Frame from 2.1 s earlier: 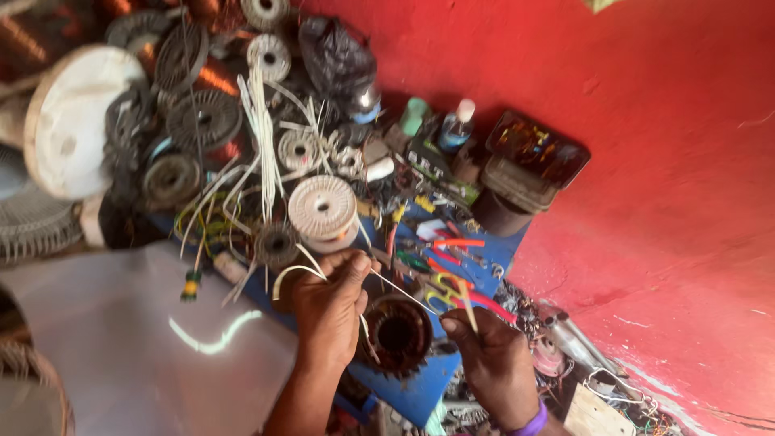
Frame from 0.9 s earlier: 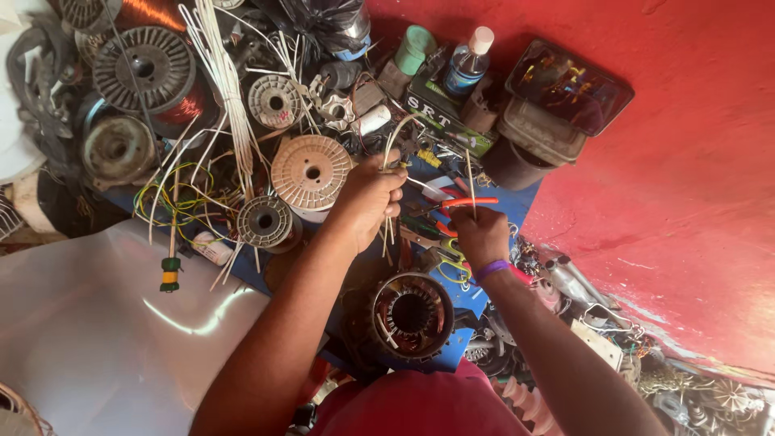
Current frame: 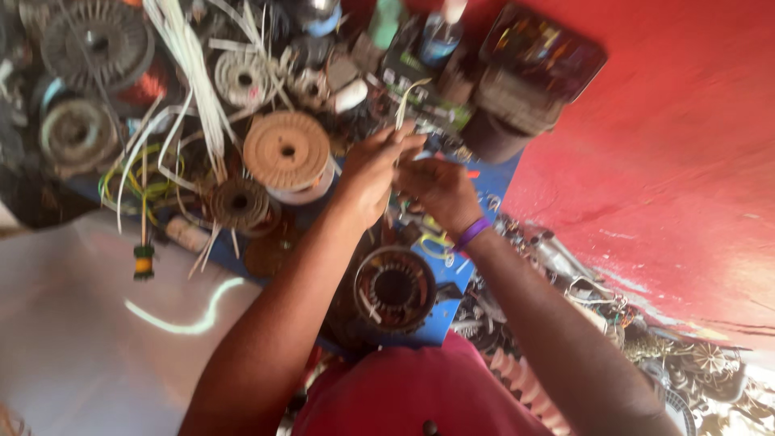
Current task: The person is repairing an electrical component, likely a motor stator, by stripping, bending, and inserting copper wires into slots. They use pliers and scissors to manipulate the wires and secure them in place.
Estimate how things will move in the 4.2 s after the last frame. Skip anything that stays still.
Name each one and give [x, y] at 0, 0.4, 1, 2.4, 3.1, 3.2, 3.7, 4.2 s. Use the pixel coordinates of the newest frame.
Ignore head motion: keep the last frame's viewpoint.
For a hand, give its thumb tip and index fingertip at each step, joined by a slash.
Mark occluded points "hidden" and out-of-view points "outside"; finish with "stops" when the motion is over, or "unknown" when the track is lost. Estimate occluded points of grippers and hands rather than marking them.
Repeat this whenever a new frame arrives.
yellow-handled scissors: [431, 235] [431, 235] [431, 235] [426, 219] [429, 134] [414, 118] [404, 124] [459, 140]
bunch of white sleeve offcuts: [397, 148] [397, 165] [412, 168] [389, 171] stops
white insulation sleeve: hidden hidden hidden [329, 173] [378, 128] [377, 126] [370, 150] [420, 170]
left hand: [399, 135]/[411, 124] [402, 143]/[417, 130] [425, 163]/[428, 171] [323, 167]/[339, 146] [391, 140]/[389, 137] [386, 142]/[387, 140] [378, 150]/[382, 149] [409, 152]/[415, 147]
right hand: [400, 175]/[401, 177] [408, 178]/[406, 185] [421, 185]/[421, 187] [436, 232]/[435, 202] [429, 153]/[441, 144] [419, 143]/[431, 134] [409, 149]/[420, 133] [427, 158]/[445, 139]

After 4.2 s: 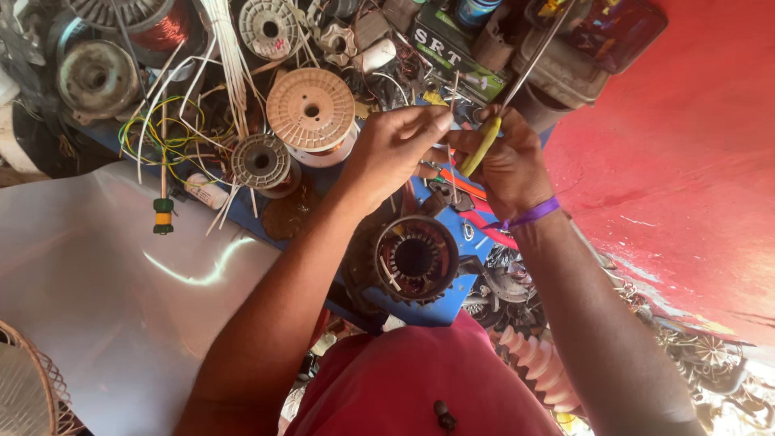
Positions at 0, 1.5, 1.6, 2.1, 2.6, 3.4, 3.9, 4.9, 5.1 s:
yellow-handled scissors: [498, 115] [484, 211] [484, 211] [469, 260] [463, 292] [468, 288] [474, 226] [470, 192] [468, 172]
white insulation sleeve: [452, 145] [479, 156] [480, 158] [420, 254] [429, 263] [446, 253] [469, 179] [447, 155] [432, 161]
left hand: [442, 125]/[448, 119] [467, 170]/[457, 181] [469, 170]/[459, 181] [434, 242]/[436, 230] [424, 286]/[433, 272] [436, 280]/[435, 266] [453, 198]/[453, 195] [445, 158]/[446, 154] [445, 152]/[445, 152]
right hand: [461, 133]/[482, 112] [469, 242]/[474, 211] [469, 239]/[476, 212] [469, 311]/[474, 256] [468, 357]/[469, 311] [470, 345]/[465, 284] [467, 266]/[470, 240] [474, 217]/[470, 212] [472, 195]/[486, 168]

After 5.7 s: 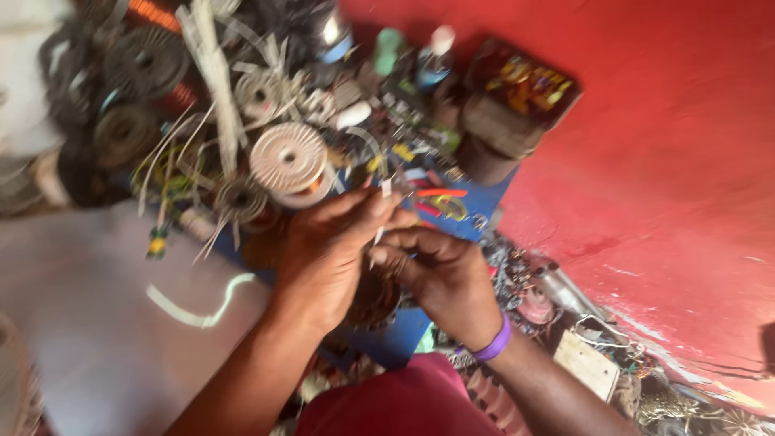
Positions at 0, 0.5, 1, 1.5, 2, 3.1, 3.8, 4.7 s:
white insulation sleeve: [381, 218] [297, 243] [257, 260] [173, 283] [253, 319] [413, 267] [462, 238] [428, 246]
left hand: [378, 202]/[393, 199] [265, 222]/[289, 217] [210, 206]/[240, 206] [139, 215]/[169, 235] [189, 251]/[222, 260] [365, 299]/[376, 290] [357, 292]/[365, 282] [369, 288]/[375, 273]
right hand: [378, 256]/[377, 244] [337, 260]/[341, 260] [299, 266]/[297, 269] [288, 304]/[296, 288] [281, 330]/[290, 325] [385, 299]/[386, 294] [414, 255]/[413, 260] [393, 262]/[402, 241]

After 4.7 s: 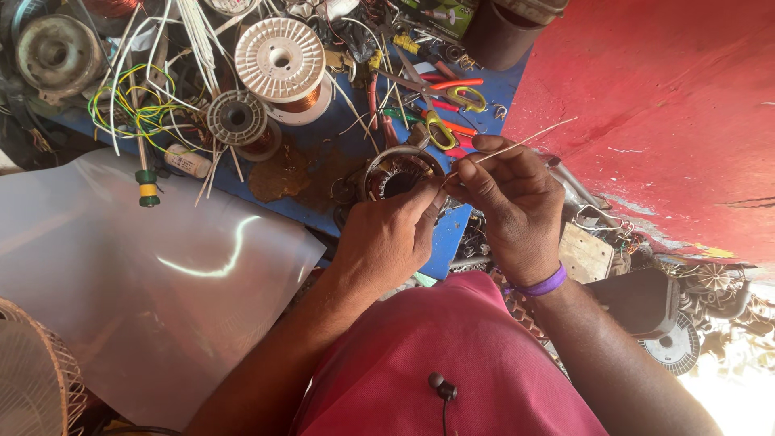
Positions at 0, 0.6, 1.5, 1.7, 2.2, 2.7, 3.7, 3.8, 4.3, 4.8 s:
white insulation sleeve: [511, 145] [512, 145] [503, 147] [506, 145] [506, 146] [480, 173] [455, 210] [457, 214] [446, 234] [452, 222]
left hand: [440, 205]/[443, 187] [440, 207]/[444, 186] [438, 206]/[443, 188] [438, 204]/[441, 189] [438, 201]/[441, 187] [425, 214]/[424, 204] [409, 231]/[407, 222] [406, 230]/[406, 224] [398, 228]/[402, 223] [396, 230]/[400, 222]
right hand: [470, 170]/[474, 145] [466, 172]/[471, 148] [458, 178]/[465, 149] [464, 174]/[472, 143] [461, 177]/[467, 148] [440, 200]/[440, 185] [423, 230]/[420, 216] [424, 232]/[420, 218] [416, 239]/[409, 229] [421, 235]/[414, 226]

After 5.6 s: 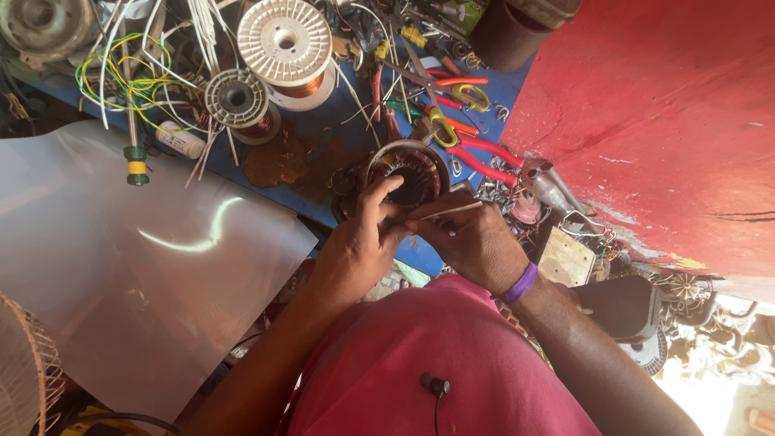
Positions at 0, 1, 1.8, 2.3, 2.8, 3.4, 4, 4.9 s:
white insulation sleeve: [448, 211] [438, 213] [443, 212] [442, 226] [437, 218] [445, 209] [452, 214] [439, 192]
left hand: [409, 230]/[392, 178] [404, 241]/[397, 178] [443, 219]/[451, 202] [451, 229]/[439, 216] [425, 218]/[448, 201] [446, 219]/[445, 204] [451, 221]/[450, 209] [429, 199]/[439, 183]
right hand: [415, 228]/[413, 219] [412, 230]/[409, 221] [421, 235]/[430, 221] [427, 232]/[425, 214] [421, 235]/[421, 226] [467, 228]/[462, 203] [474, 236]/[465, 215] [482, 205]/[457, 177]

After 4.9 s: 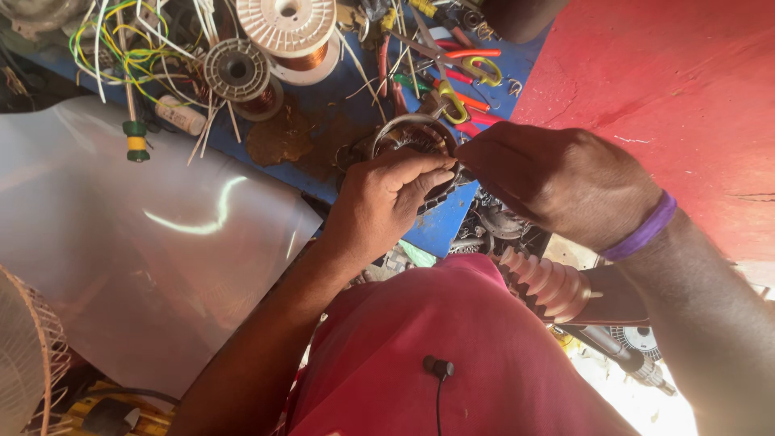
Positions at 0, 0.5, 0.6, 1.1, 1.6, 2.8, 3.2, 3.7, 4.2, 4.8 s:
left hand: [438, 175]/[448, 158] [444, 176]/[452, 163] [450, 181]/[455, 165] [452, 184]/[456, 168] [438, 178]/[448, 165] [454, 179]/[452, 167] [440, 176]/[451, 167] [451, 176]/[453, 166] [437, 189]/[432, 177] [436, 185]/[435, 181]
right hand: [494, 182]/[468, 150] [493, 195]/[478, 165] [492, 200]/[480, 168] [488, 195]/[482, 169] [503, 188]/[498, 167] [474, 190]/[463, 161] [480, 186]/[476, 166] [481, 168]/[474, 149] [458, 153]/[442, 147] [465, 145]/[459, 147]

